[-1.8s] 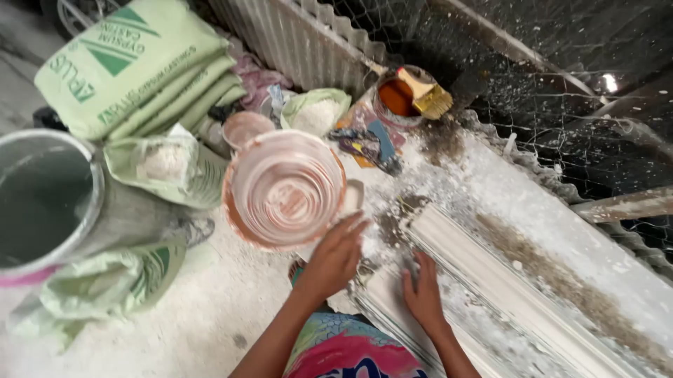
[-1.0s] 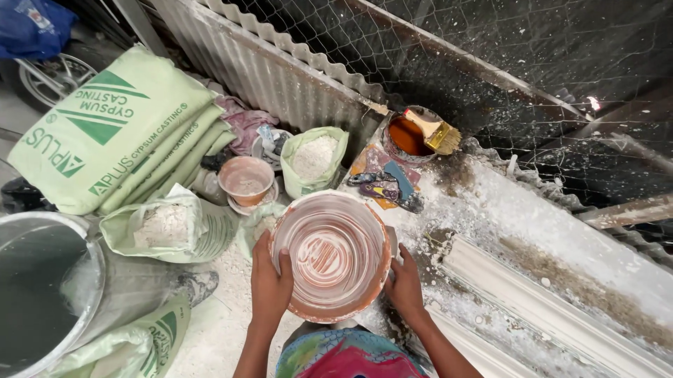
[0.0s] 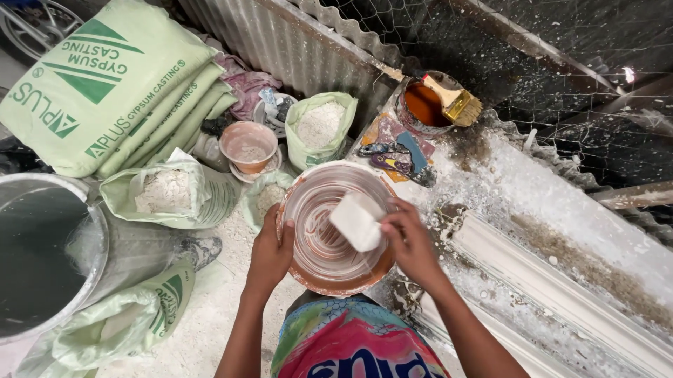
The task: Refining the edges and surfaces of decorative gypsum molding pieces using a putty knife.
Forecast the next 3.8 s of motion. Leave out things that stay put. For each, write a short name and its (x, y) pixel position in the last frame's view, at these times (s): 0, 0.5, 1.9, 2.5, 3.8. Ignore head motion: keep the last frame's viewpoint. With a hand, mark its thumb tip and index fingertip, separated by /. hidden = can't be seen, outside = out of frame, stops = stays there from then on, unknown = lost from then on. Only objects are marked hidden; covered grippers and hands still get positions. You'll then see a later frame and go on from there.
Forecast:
large plaster-coated orange mixing bucket: (339, 227) (337, 222) (330, 61) (334, 86) (373, 106)
white square plastic scraper: (357, 220) (329, 212) (330, 72) (337, 92) (378, 119)
putty knife with purple and yellow handle: (401, 168) (401, 168) (401, 168) (401, 168) (403, 252)
left hand: (291, 224)/(279, 206) (285, 220)/(278, 204) (312, 112)/(298, 100) (315, 125)/(301, 133) (393, 268)/(396, 261)
right hand: (383, 224)/(382, 224) (335, 235)/(337, 231) (381, 245)/(403, 226) (378, 250)/(395, 228) (402, 263)/(386, 265)

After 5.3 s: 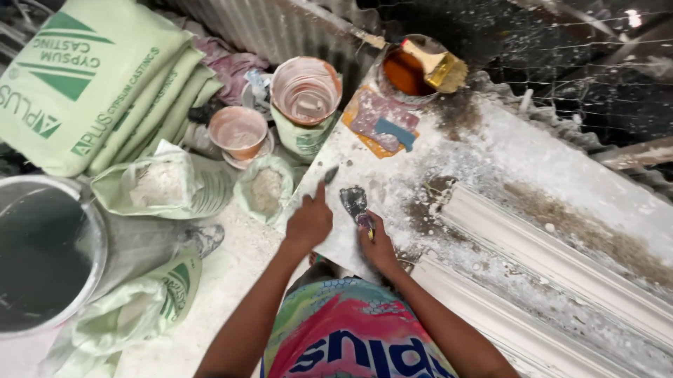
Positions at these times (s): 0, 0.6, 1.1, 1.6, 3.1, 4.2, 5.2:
putty knife with purple and yellow handle: (360, 213) (349, 213) (351, 209) (352, 213) (344, 215) (348, 207) (399, 247)
plaster-stained black putty knife: (326, 182) (339, 214) (343, 208) (354, 214) (335, 217) (349, 207) (371, 113)
left hand: (324, 210)/(319, 186) (346, 231)/(344, 210) (354, 226)/(350, 204) (366, 244)/(363, 219) (350, 231)/(340, 209) (358, 230)/(347, 211) (359, 122)/(362, 129)
right hand: (359, 228)/(366, 211) (350, 239)/(360, 219) (352, 242)/(363, 221) (352, 242)/(361, 220) (349, 236)/(346, 233) (349, 235)/(346, 231) (398, 264)/(407, 251)

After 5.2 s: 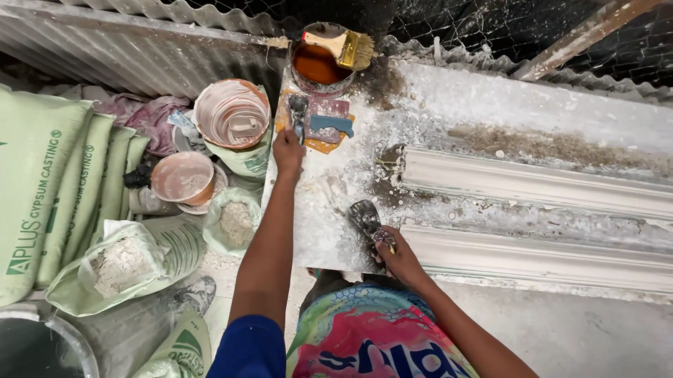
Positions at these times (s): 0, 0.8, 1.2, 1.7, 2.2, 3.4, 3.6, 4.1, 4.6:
putty knife with purple and yellow handle: (374, 229) (328, 194) (371, 210) (348, 207) (284, 232) (377, 237) (371, 249) (377, 276) (387, 281)
plaster-stained black putty knife: (298, 118) (304, 138) stops
left hand: (291, 130)/(297, 135) (327, 199)/(328, 187) (370, 221)/(368, 202) (352, 218)/(339, 193) (292, 239)/(268, 221) (379, 242)/(393, 255) (368, 257)/(384, 266) (386, 293)/(376, 290) (389, 296)/(383, 281)
right hand: (379, 245)/(383, 230) (331, 208)/(331, 196) (373, 227)/(366, 212) (355, 225)/(353, 199) (283, 227)/(291, 239) (433, 270)/(424, 262) (446, 264)/(433, 251) (418, 261)/(406, 245) (401, 262)/(386, 246)

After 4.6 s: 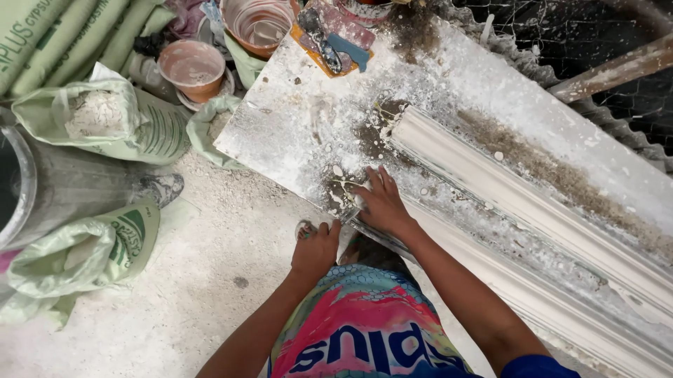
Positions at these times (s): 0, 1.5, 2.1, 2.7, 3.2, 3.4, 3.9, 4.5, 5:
putty knife with purple and yellow handle: (339, 222) (346, 215) (354, 214) (349, 216) (355, 212) (355, 208) (353, 208) (357, 209) (359, 206)
left hand: (332, 236)/(334, 220) (340, 231)/(341, 218) (345, 226)/(345, 217) (339, 230)/(342, 218) (344, 227)/(345, 224) (345, 221)/(345, 221) (340, 223)/(341, 217) (341, 225)/(345, 214) (347, 220)/(347, 215)
right hand: (360, 213)/(355, 192) (376, 197)/(380, 199) (378, 200)/(386, 176) (378, 192)/(382, 187) (376, 192)/(378, 184) (378, 192)/(383, 187) (385, 190)/(383, 185) (378, 195)/(375, 184) (380, 194)/(377, 187)

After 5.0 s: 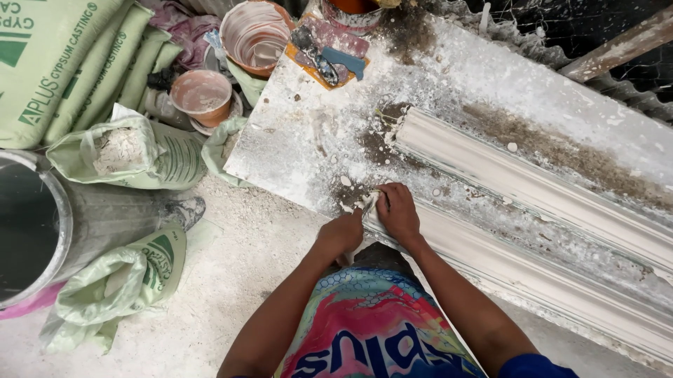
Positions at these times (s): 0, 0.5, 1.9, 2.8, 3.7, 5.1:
putty knife with purple and yellow handle: (364, 210) (366, 211) (362, 211) (370, 201) (373, 195) (366, 174)
left hand: (355, 226)/(355, 221) (352, 233)/(356, 215) (357, 223)/(354, 219) (359, 220)/(359, 212) (362, 212)/(364, 195) (365, 187)/(359, 171)
right hand: (382, 196)/(378, 189) (383, 195)/(378, 187) (383, 196)/(380, 190) (384, 199)/(392, 210) (384, 199)/(391, 210) (383, 192)/(389, 194)

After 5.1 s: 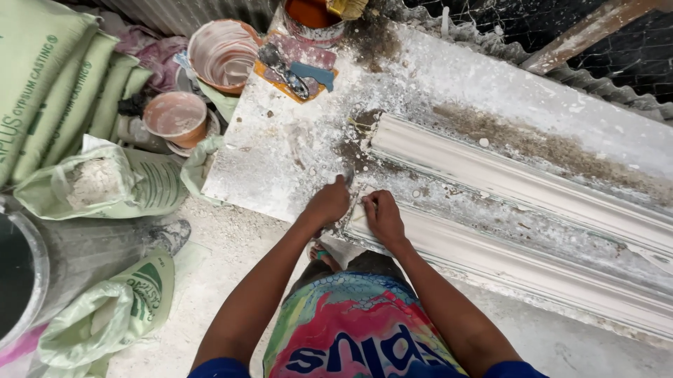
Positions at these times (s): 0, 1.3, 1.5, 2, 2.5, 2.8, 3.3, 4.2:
putty knife with purple and yellow handle: (346, 183) (346, 225) (352, 214) (364, 202) (358, 203) (360, 204) (332, 212) (330, 202)
left hand: (346, 196)/(339, 179) (351, 240)/(341, 231) (361, 228)/(351, 225) (369, 210)/(360, 208) (373, 206)/(345, 203) (373, 206)/(345, 202) (344, 213)/(329, 212) (339, 209)/(330, 203)
right hand: (365, 199)/(370, 200) (374, 210)/(372, 203) (375, 212)/(373, 205) (384, 212)/(376, 207) (376, 217)/(375, 209) (382, 210)/(377, 197) (387, 186)/(380, 170) (358, 180)/(351, 153)

